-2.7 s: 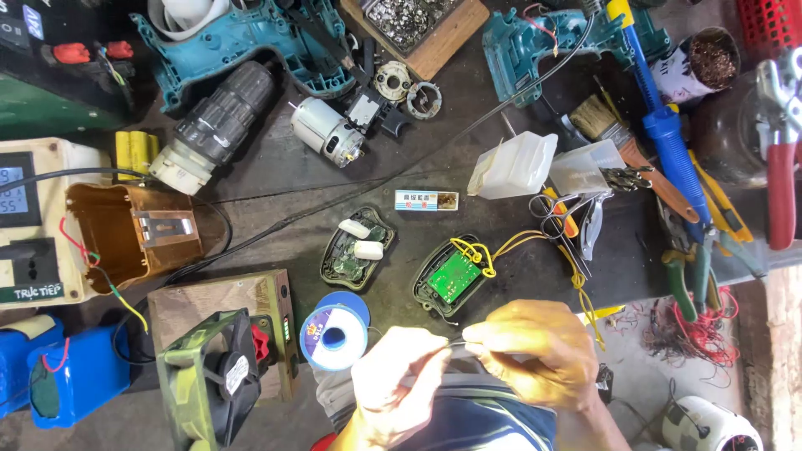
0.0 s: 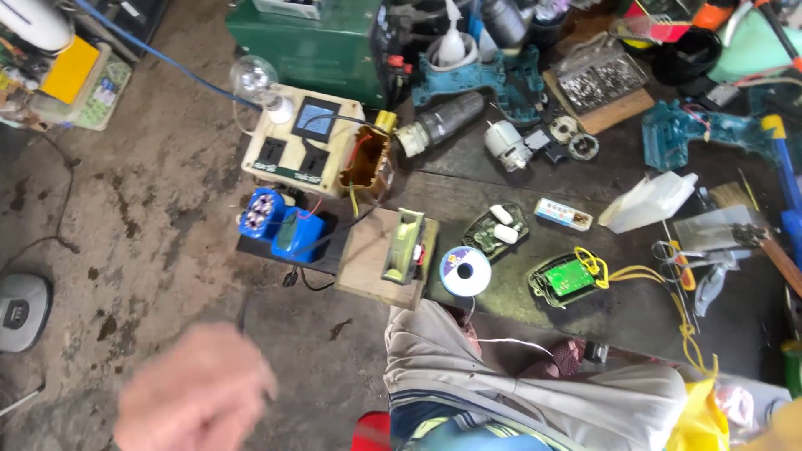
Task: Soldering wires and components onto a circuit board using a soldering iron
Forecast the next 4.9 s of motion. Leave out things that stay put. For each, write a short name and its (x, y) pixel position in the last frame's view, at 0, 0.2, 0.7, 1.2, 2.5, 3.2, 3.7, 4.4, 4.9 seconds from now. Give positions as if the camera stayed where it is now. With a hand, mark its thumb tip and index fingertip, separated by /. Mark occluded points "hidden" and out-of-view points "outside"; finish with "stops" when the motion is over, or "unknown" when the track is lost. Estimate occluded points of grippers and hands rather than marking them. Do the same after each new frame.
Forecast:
soldering iron with blue-green handle: hidden (749, 430) (713, 412) (678, 394) (651, 375) stops
strand of solder wire: (508, 341) (508, 341) (529, 341) (540, 303) (547, 305) stops
left hand: (262, 370)/(274, 407) (373, 414)/(381, 382) (532, 333)/(538, 327) (552, 296)/(550, 299) stops
right hand: outside/(788, 351) (742, 424)/(717, 385) (742, 440)/(719, 420) (669, 386)/(673, 373) (642, 366)/(649, 356) stops

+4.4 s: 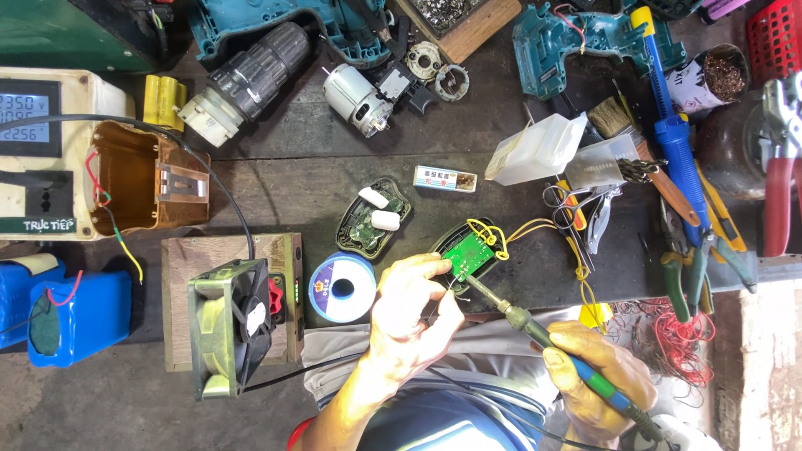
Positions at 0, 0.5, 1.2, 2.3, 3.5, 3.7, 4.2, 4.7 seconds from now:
right hand: (551, 354)/(560, 332) (552, 347)/(559, 331) (556, 346)/(567, 328) (546, 337)/(555, 324) stops

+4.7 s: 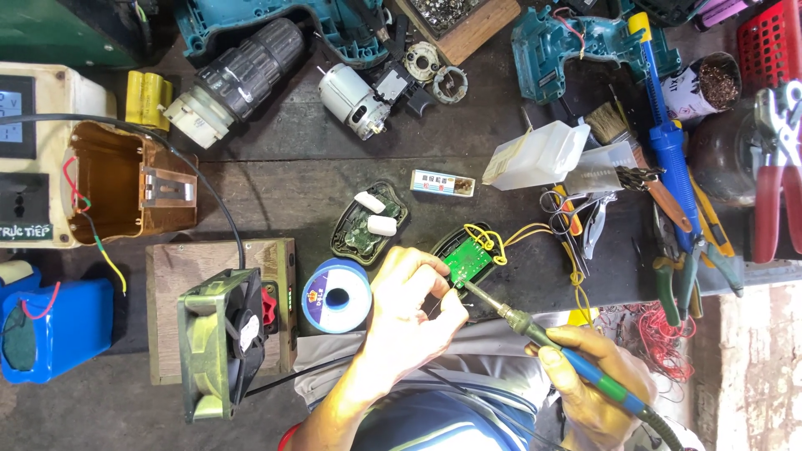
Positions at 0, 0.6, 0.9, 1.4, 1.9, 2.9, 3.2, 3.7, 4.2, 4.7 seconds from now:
soldering iron with blue-green handle: (561, 355) (561, 353) (583, 363) (589, 361) (587, 372) (534, 373) stops
strand of solder wire: (455, 287) (458, 285) (457, 292) (434, 304) hidden hidden hidden hidden hidden hidden
left hand: (451, 294)/(442, 302) (453, 290)/(446, 297) (454, 299)/(445, 303) (458, 305)/(425, 249) (463, 304)/(433, 260) (465, 307)/(432, 271) stops
right hand: (546, 342)/(554, 330) (547, 341)/(554, 330) (572, 359)/(577, 337) (595, 377)/(598, 353) (592, 385)/(593, 366) (518, 385)/(528, 375) stops

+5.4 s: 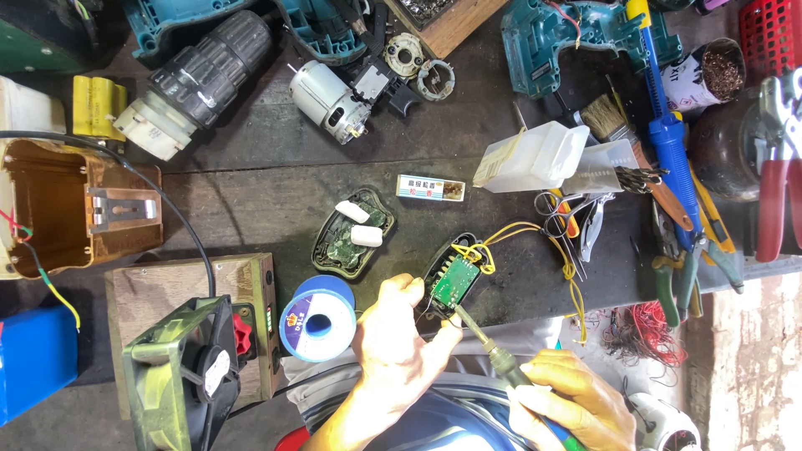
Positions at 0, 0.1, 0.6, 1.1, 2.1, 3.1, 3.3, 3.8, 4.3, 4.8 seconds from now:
soldering iron with blue-green handle: (525, 388) (525, 388) (548, 385) (550, 375) (552, 368) (533, 386) (534, 387) (532, 387) (529, 389) (517, 396)
left hand: (455, 321)/(418, 285) (454, 320)/(419, 285) (451, 315)/(418, 281) (446, 312)/(416, 283) (447, 311)/(419, 276) (456, 317)/(419, 282) (457, 317)/(420, 282) (456, 316)/(420, 283) (460, 318)/(423, 293) (460, 322)/(429, 308)
right hand: (507, 395)/(522, 391) (507, 400)/(521, 390) (533, 401)/(543, 378) (528, 376)/(542, 360) (532, 373)/(544, 355) (516, 412)/(527, 392) (515, 411)/(526, 394) (514, 410)/(525, 393) (509, 411)/(522, 395) (501, 410)/(509, 403)

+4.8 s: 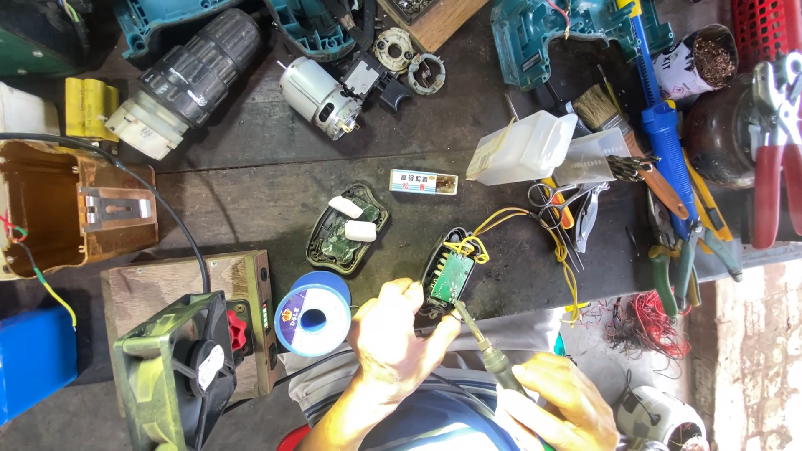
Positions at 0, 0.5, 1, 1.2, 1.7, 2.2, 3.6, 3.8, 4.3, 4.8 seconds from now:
soldering iron with blue-green handle: (514, 388) (509, 388) (510, 388) (509, 388) (509, 390) (535, 393) (585, 331) (586, 331) (582, 323) (577, 301)
green circuit board in black case with yellow wires: (450, 276) (447, 278) (448, 277) (448, 278) (447, 278) (450, 275) (463, 277) stops
left hand: (456, 317)/(426, 304) (453, 310)/(426, 307) (455, 311)/(428, 302) (451, 307)/(427, 311) (451, 308)/(424, 320) (458, 313)/(423, 296) (443, 302)/(433, 265) (444, 301)/(435, 263) stops
right hand: (498, 403)/(506, 395) (494, 408)/(505, 397) (498, 403)/(507, 396) (497, 396)/(507, 396) (496, 402)/(510, 397) (524, 414)/(542, 392) (555, 342)/(556, 321) (557, 343)/(557, 324) (554, 337)/(554, 312) (554, 314)/(556, 294)

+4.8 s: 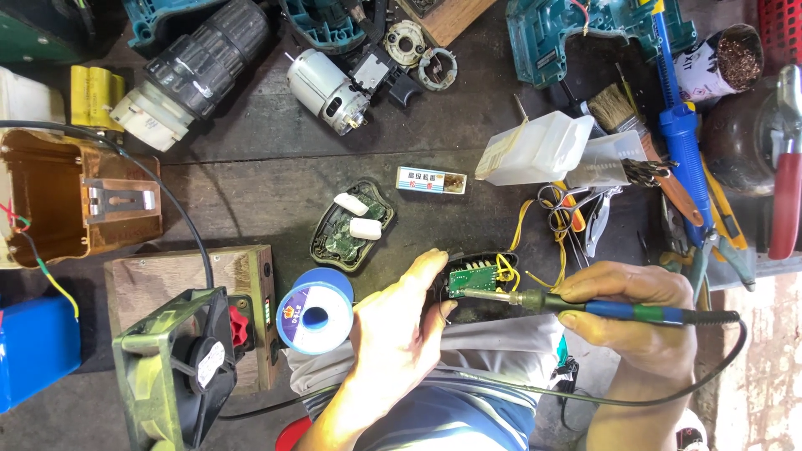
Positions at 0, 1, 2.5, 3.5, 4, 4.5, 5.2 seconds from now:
soldering iron with blue-green handle: (584, 307) (582, 291) (642, 371) (594, 347) (592, 342) (588, 344) (579, 338)
strand of solder wire: hidden hidden hidden (433, 310) (445, 297) (444, 298) (468, 303)
left hand: (446, 301)/(441, 257) (445, 303)/(439, 257) (466, 306)/(436, 253) (423, 320)/(420, 308) (438, 312)/(438, 283) (436, 316)/(430, 304) (460, 317)/(456, 308)
right hand: (560, 319)/(563, 299) (562, 310)/(563, 289) (627, 388)/(642, 362) (571, 345)/(577, 324) (569, 339)/(574, 320) (562, 341)/(570, 324) (553, 336)/(561, 319)

